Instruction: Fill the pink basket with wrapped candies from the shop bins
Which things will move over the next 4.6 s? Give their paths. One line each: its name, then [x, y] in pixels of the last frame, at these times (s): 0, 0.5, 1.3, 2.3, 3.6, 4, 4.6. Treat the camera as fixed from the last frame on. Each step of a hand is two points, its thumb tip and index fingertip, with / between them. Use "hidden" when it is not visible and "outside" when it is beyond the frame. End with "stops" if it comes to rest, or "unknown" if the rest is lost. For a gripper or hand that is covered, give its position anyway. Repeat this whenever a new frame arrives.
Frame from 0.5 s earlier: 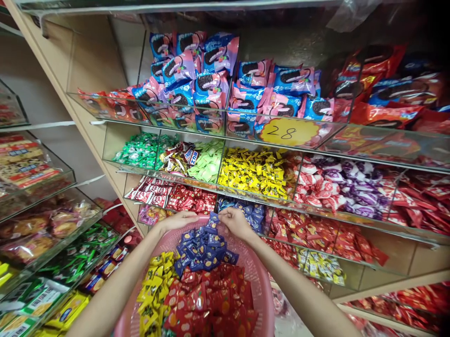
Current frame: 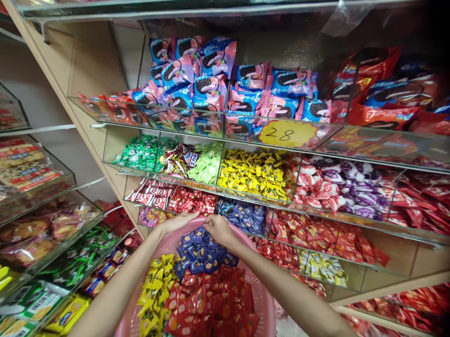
blue wrapped candy: hidden hidden [252, 223] [254, 218] [210, 232] hidden hidden
right hand: [205, 224]/[204, 227] [217, 211]/[216, 216] [254, 221]/[252, 221] [254, 216]/[251, 220] [209, 224]/[209, 225] [217, 213]/[215, 214] [239, 209]/[244, 219]

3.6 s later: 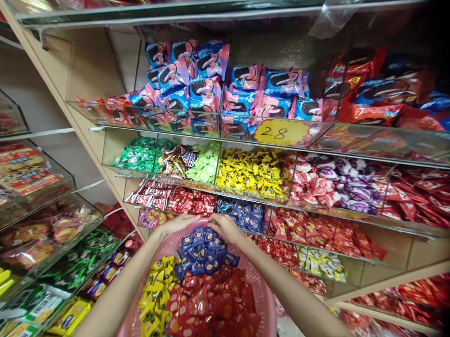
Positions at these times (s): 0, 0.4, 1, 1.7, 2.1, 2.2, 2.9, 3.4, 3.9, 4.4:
blue wrapped candy: hidden hidden [243, 209] [238, 217] [233, 222] [230, 225] [227, 240] [231, 244] [229, 247] [231, 250]
right hand: [208, 224]/[208, 224] [215, 212]/[214, 213] [238, 208]/[242, 217] [245, 219]/[244, 225] [238, 227]/[239, 233] [235, 229]/[237, 236] [231, 244]/[235, 255] [235, 244]/[237, 253] [234, 245]/[233, 246] [238, 253]/[234, 251]

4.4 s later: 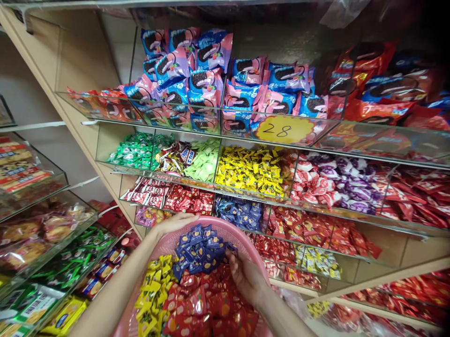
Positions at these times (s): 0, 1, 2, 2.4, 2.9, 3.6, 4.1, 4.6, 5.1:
blue wrapped candy: hidden hidden [242, 221] [231, 226] [222, 235] [227, 236] [224, 239] hidden hidden
right hand: [237, 252]/[233, 250] [255, 212]/[248, 201] [245, 220]/[246, 215] [237, 234]/[237, 225] [226, 240]/[225, 231] [223, 238]/[222, 232] [227, 243]/[219, 237] [234, 228]/[230, 226] [254, 214]/[252, 209]

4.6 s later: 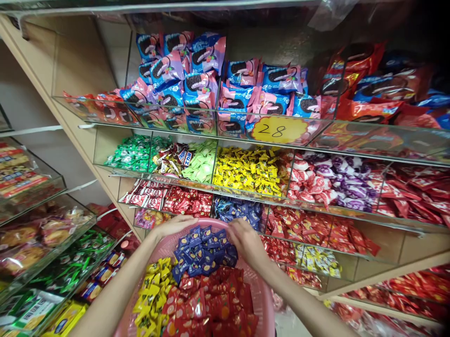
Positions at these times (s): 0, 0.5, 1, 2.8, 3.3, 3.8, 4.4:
small bunch of blue wrapped candies: hidden hidden hidden [237, 226] [236, 225] [220, 230] [217, 232]
right hand: [232, 229]/[228, 227] [253, 214]/[250, 209] [251, 217]/[249, 208] [238, 235]/[241, 212] [238, 231]/[244, 215] [219, 235]/[217, 218] [218, 232]/[215, 215]

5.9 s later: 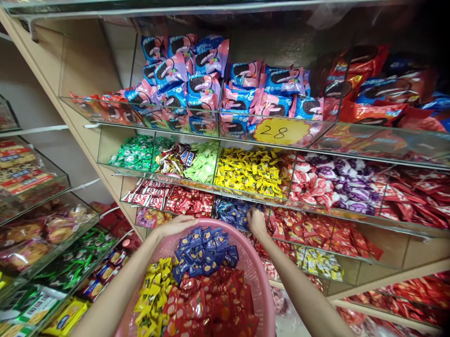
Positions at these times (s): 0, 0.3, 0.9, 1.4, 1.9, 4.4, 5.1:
blue wrapped candy: hidden [254, 215] [218, 226] [205, 230] [205, 230] hidden hidden
right hand: [250, 212]/[247, 215] [253, 212]/[251, 214] [222, 220]/[223, 224] [207, 223]/[206, 227] [224, 209]/[224, 216] [236, 260]/[227, 265] [246, 230]/[240, 230]

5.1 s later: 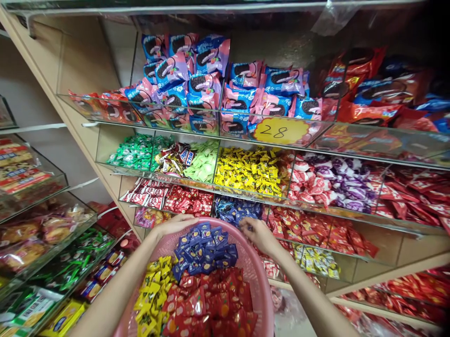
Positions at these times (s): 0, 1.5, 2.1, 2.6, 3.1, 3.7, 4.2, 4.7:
blue wrapped candy: hidden [241, 217] [230, 228] [227, 236] [225, 243] [225, 239] hidden hidden
right hand: [246, 229]/[240, 229] [240, 219]/[243, 211] [235, 232]/[231, 218] [230, 238]/[226, 230] [228, 245]/[221, 240] [231, 236]/[224, 232] [236, 222]/[236, 219] [236, 222]/[235, 221]

